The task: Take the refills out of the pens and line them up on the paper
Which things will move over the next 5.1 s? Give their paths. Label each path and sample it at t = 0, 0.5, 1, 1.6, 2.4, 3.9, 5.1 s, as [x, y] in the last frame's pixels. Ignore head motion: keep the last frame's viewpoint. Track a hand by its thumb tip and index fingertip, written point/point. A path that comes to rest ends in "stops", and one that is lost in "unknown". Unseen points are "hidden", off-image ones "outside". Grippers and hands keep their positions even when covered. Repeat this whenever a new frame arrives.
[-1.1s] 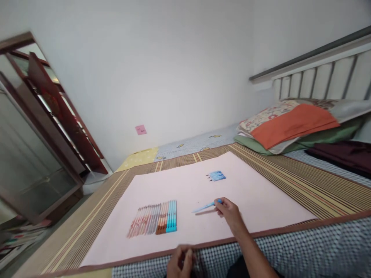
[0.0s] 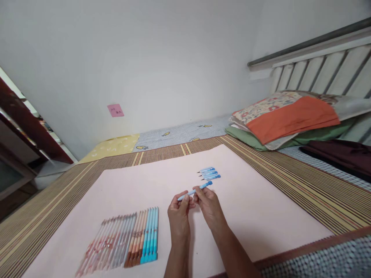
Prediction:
left hand: [188, 194]/[186, 192] [185, 195]/[184, 200] [189, 196]/[188, 191] [185, 195]/[187, 194] stops

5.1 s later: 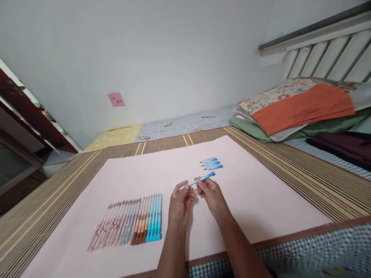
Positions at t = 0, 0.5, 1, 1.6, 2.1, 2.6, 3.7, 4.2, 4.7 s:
light blue pen with blue clicker top: [200, 180] [200, 180] [211, 176] [197, 185] [189, 193] [191, 196] [196, 200] [201, 204] [196, 200]
light blue pen front barrel: hidden hidden [188, 186] [181, 181] [185, 182] [189, 183] [194, 185] [198, 191] [215, 173]
thin white pen refill: hidden hidden [197, 181] [186, 174] [192, 177] [201, 178] [223, 189] [204, 188] hidden
left hand: [189, 183]/[187, 182] [188, 183]/[187, 185] [183, 180]/[185, 191] [176, 180]/[181, 183] [180, 180]/[185, 186] [186, 181]/[187, 188] [190, 182]/[190, 190] [199, 186]/[198, 195] [191, 182]/[193, 186]
right hand: [197, 179]/[195, 181] [197, 180]/[194, 180] [202, 177]/[200, 177] [193, 182]/[191, 187] [185, 189]/[186, 201] [205, 172]/[204, 175] [224, 170]/[220, 170] [207, 191]/[205, 196] [221, 171]/[221, 175]

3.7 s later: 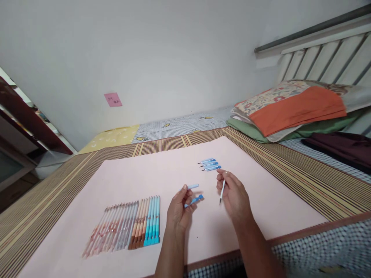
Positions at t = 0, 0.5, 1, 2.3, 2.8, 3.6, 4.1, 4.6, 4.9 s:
light blue pen front barrel: [192, 187] [196, 192] [213, 174] [211, 171] stops
thin white pen refill: [222, 191] [203, 189] hidden hidden hidden [213, 174] stops
left hand: [188, 183]/[189, 192] [198, 187]/[197, 197] [190, 184]/[191, 188] [189, 185]/[191, 187] stops
right hand: [222, 171]/[218, 171] [206, 193]/[204, 198] [219, 172]/[219, 176] [217, 168]/[216, 170] [217, 168]/[216, 169] [217, 172]/[218, 173] [220, 172]/[218, 174] [225, 171]/[225, 171] [223, 172]/[223, 172]

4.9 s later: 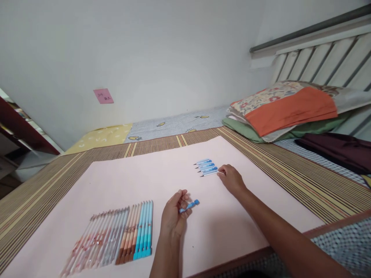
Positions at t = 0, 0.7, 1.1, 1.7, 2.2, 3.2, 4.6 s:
light blue pen with blue clicker top: [190, 205] [190, 206] [190, 206] [193, 206] [206, 195] [211, 176] [213, 174]
right hand: [219, 173]/[219, 173] [218, 173]/[218, 173] [218, 173]/[219, 173] [198, 207]/[194, 206] [210, 194]/[207, 195] [217, 174]/[214, 175] [230, 170]/[229, 169]

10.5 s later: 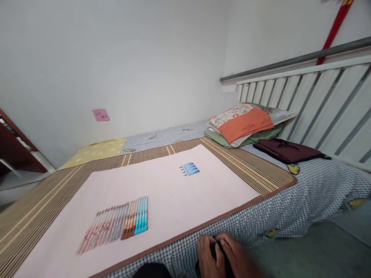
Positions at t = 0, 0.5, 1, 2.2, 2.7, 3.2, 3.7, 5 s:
left hand: [212, 243]/[217, 246] [216, 250]/[221, 247] [217, 246]/[218, 243] [214, 246]/[220, 248] [214, 246]/[219, 244] [213, 248]/[216, 244] [218, 254]/[216, 243] [214, 257]/[212, 249]

